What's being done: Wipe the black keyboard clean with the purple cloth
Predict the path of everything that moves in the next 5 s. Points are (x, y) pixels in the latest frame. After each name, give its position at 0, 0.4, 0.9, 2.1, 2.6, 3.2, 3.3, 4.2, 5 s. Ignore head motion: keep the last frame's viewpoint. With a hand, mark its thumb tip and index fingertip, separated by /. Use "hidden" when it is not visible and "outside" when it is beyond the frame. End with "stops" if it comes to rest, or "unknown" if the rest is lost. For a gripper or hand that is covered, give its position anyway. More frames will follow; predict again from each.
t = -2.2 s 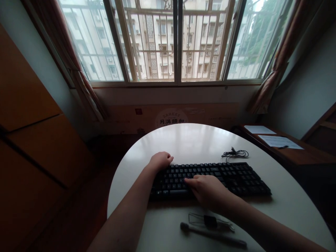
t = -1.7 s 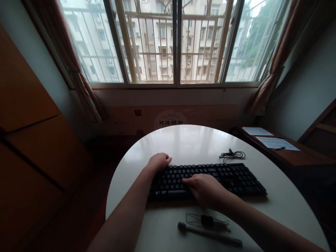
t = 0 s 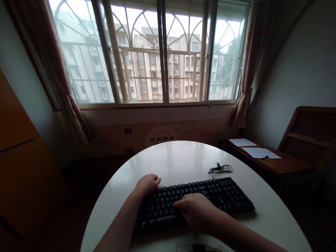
right hand: (182, 211)/(179, 215) (182, 212)/(181, 215) (183, 211)/(180, 216) (181, 210)/(173, 208) (181, 210)/(172, 208) (181, 210)/(175, 209) (181, 210)/(176, 210) (183, 211)/(176, 210) (184, 213)/(178, 214)

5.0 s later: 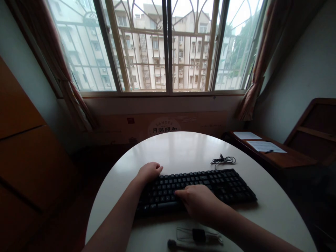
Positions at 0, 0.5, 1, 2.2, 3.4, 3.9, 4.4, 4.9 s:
right hand: (184, 200)/(178, 200) (183, 199)/(178, 200) (183, 200)/(178, 200) (184, 198)/(179, 199) (187, 196)/(179, 193) (186, 197)/(179, 193) (186, 196)/(178, 192) (187, 198)/(179, 195)

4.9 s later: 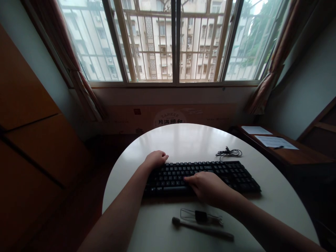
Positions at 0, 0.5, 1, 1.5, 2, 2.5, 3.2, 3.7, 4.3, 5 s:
right hand: (190, 184)/(183, 182) (194, 183)/(186, 181) (193, 181)/(187, 181) (193, 182)/(186, 181) (194, 180)/(187, 179) (195, 182)/(186, 181) (187, 183)/(177, 178) (194, 183)/(186, 183) (196, 183)/(187, 181) (201, 180)/(191, 179)

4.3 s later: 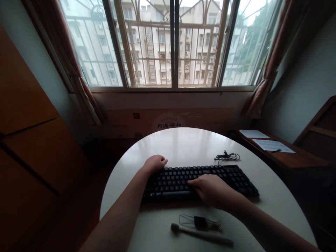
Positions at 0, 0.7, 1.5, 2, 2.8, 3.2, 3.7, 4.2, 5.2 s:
right hand: (195, 187)/(187, 185) (200, 185)/(190, 183) (200, 183)/(190, 182) (200, 183)/(191, 182) (197, 184)/(193, 187) (198, 183)/(192, 182) (197, 182)/(194, 183) (197, 184)/(194, 185) (194, 181)/(190, 182)

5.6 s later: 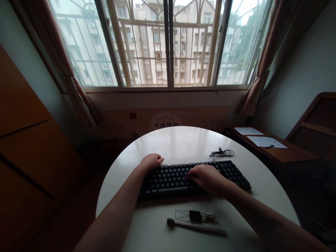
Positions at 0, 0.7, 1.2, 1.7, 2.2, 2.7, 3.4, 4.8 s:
small purple cloth: (188, 175) (192, 174) (192, 175) (190, 175) (192, 175) (192, 176) (201, 169) (206, 174)
right hand: (191, 178)/(188, 180) (196, 177)/(192, 178) (196, 177)/(191, 179) (195, 178)/(190, 180) (195, 177)/(192, 180) (195, 178)/(193, 180) (203, 171)/(201, 173) (211, 178)/(208, 179)

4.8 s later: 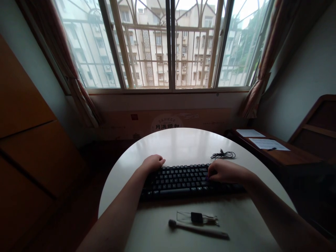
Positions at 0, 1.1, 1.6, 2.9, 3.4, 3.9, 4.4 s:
small purple cloth: (208, 176) (202, 176) (207, 174) (198, 176) (216, 163) (216, 178) (226, 177)
right hand: (212, 179)/(210, 181) (206, 179)/(203, 181) (210, 179)/(206, 179) (201, 180)/(197, 181) (215, 162)/(215, 164) (217, 180)/(216, 181) (228, 178)/(227, 178)

